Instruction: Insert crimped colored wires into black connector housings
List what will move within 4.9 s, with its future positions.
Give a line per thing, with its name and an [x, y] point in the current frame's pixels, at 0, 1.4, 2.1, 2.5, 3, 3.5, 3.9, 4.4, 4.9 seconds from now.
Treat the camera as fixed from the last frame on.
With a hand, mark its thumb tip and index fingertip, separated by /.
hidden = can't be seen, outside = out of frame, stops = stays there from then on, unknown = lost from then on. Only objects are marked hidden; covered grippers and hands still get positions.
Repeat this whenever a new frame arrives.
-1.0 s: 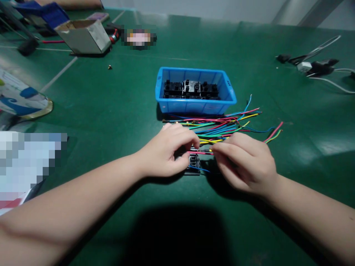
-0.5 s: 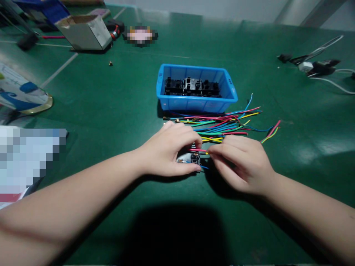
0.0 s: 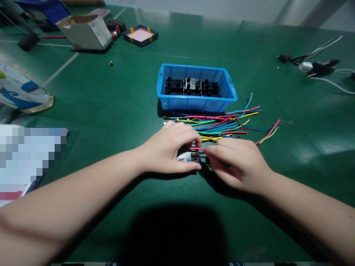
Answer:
black connector housing: [190, 157] [191, 157] [191, 159] [191, 159] [191, 159] [189, 160] [188, 159] [192, 167] [194, 166]
yellow-green crimped wire: [206, 154] [268, 144] [266, 144] [266, 144] [264, 143] [266, 143] [266, 143] [272, 145] [222, 159]
left hand: [203, 170]/[198, 151] [201, 169]/[198, 152] [201, 172]/[198, 153] [201, 171]/[198, 153] [201, 172]/[198, 153] [200, 171]/[199, 153] [199, 168]/[201, 153] [202, 158]/[204, 151] [204, 157]/[201, 155]
right hand: [212, 159]/[206, 160] [210, 160]/[205, 161] [209, 162]/[204, 161] [208, 161]/[205, 164] [208, 161]/[204, 165] [206, 163]/[196, 159] [204, 163]/[198, 160] [213, 158]/[205, 159] [212, 157]/[207, 158]

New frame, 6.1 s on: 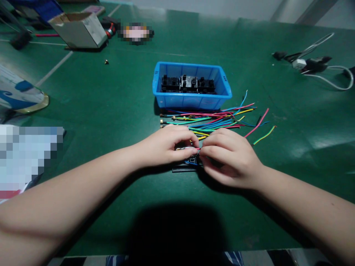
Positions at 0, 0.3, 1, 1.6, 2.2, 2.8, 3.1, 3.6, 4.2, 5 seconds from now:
yellow-green crimped wire: [258, 140] [211, 154] [255, 143] [254, 143] [211, 156] [255, 142] [255, 142] [258, 139] stops
yellow crimped wire: [202, 137] [202, 137] [202, 137] [202, 137] [202, 137] [202, 137] [202, 137] [202, 137] [202, 137] [195, 140]
left hand: [198, 152]/[198, 151] [198, 152]/[199, 151] [199, 152]/[197, 151] [197, 155]/[197, 152] [195, 148]/[197, 150] [195, 149]/[198, 151] [194, 140]/[193, 149] [170, 127]/[179, 131] [172, 129]/[178, 136] [182, 137]/[187, 143]
right hand: [204, 158]/[200, 159] [203, 158]/[199, 157] [202, 159]/[202, 161] [203, 160]/[200, 161] [204, 160]/[198, 161] [204, 162]/[192, 163] [203, 163]/[192, 162] [213, 144]/[205, 142] [202, 159]/[196, 157] [201, 152]/[197, 153]

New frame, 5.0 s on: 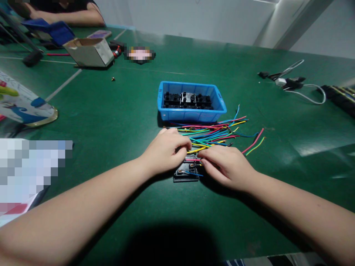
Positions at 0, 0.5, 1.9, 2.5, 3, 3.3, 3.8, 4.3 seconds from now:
yellow crimped wire: [197, 151] [192, 152] [203, 146] [196, 151] [197, 151] [196, 152] [196, 152] [198, 144]
left hand: [185, 148]/[189, 153] [186, 149]/[190, 153] [184, 154]/[194, 152] [185, 152]/[194, 153] [184, 152]/[193, 154] [184, 153]/[193, 155] [183, 153]/[194, 153] [186, 142]/[192, 146]
right hand: [203, 162]/[199, 162] [202, 160]/[195, 154] [201, 160]/[199, 160] [201, 160]/[197, 157] [201, 160]/[198, 157] [201, 160]/[198, 157] [201, 160]/[197, 157] [206, 152]/[201, 146]

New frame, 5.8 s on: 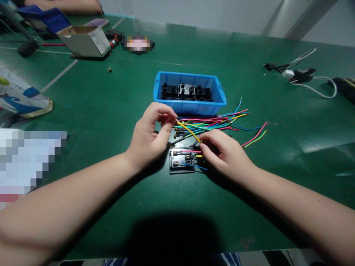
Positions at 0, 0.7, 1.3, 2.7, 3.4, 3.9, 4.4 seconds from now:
black connector housing: [182, 160] [182, 160] [182, 160] [188, 160] [188, 159] [189, 159] [189, 157]
yellow crimped wire: [191, 134] [200, 129] [201, 133] [199, 152] [200, 155] [197, 155] [196, 155]
left hand: [173, 121]/[175, 119] [177, 126]/[180, 124] [180, 133]/[186, 131] [182, 152]/[196, 145] [181, 151]/[194, 149] [182, 151]/[193, 150] [184, 153]/[194, 152]
right hand: [201, 146]/[198, 147] [213, 141]/[203, 130] [209, 141]/[204, 140] [205, 155]/[201, 157] [203, 160]/[204, 164] [202, 161]/[198, 162] [201, 160]/[201, 163]

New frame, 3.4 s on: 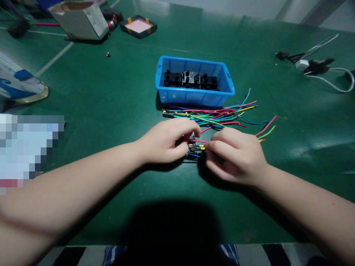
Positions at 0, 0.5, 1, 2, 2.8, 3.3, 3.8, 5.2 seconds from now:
left hand: [185, 142]/[198, 140] [185, 143]/[197, 142] [188, 145]/[199, 144] [189, 148]/[200, 144] stops
right hand: [207, 153]/[208, 156] [206, 153]/[202, 154] [205, 152]/[205, 156] [205, 153]/[208, 159] [205, 154]/[203, 156] [205, 153]/[202, 156] stops

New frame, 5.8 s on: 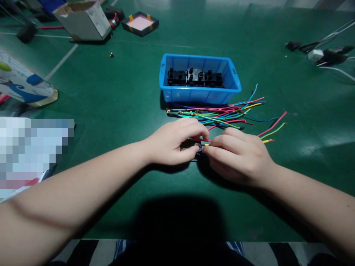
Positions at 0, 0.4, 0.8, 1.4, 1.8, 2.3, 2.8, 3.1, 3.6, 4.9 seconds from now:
black connector housing: [194, 146] [194, 147] [195, 149] [194, 149] [195, 149] [194, 150] [192, 153] [187, 151] stops
yellow crimped wire: [207, 145] [218, 150] [218, 150] [218, 149] [216, 145] stops
left hand: [197, 148]/[206, 144] [196, 148]/[206, 145] [193, 148]/[206, 145] [194, 148]/[206, 146] [192, 145]/[204, 143] [191, 144]/[204, 142] [189, 145]/[204, 144] [186, 141]/[204, 143] [185, 141]/[205, 141] [184, 143]/[204, 140]
right hand: [209, 153]/[206, 154] [209, 152]/[202, 152] [208, 153]/[199, 152] [207, 152]/[199, 151] stops

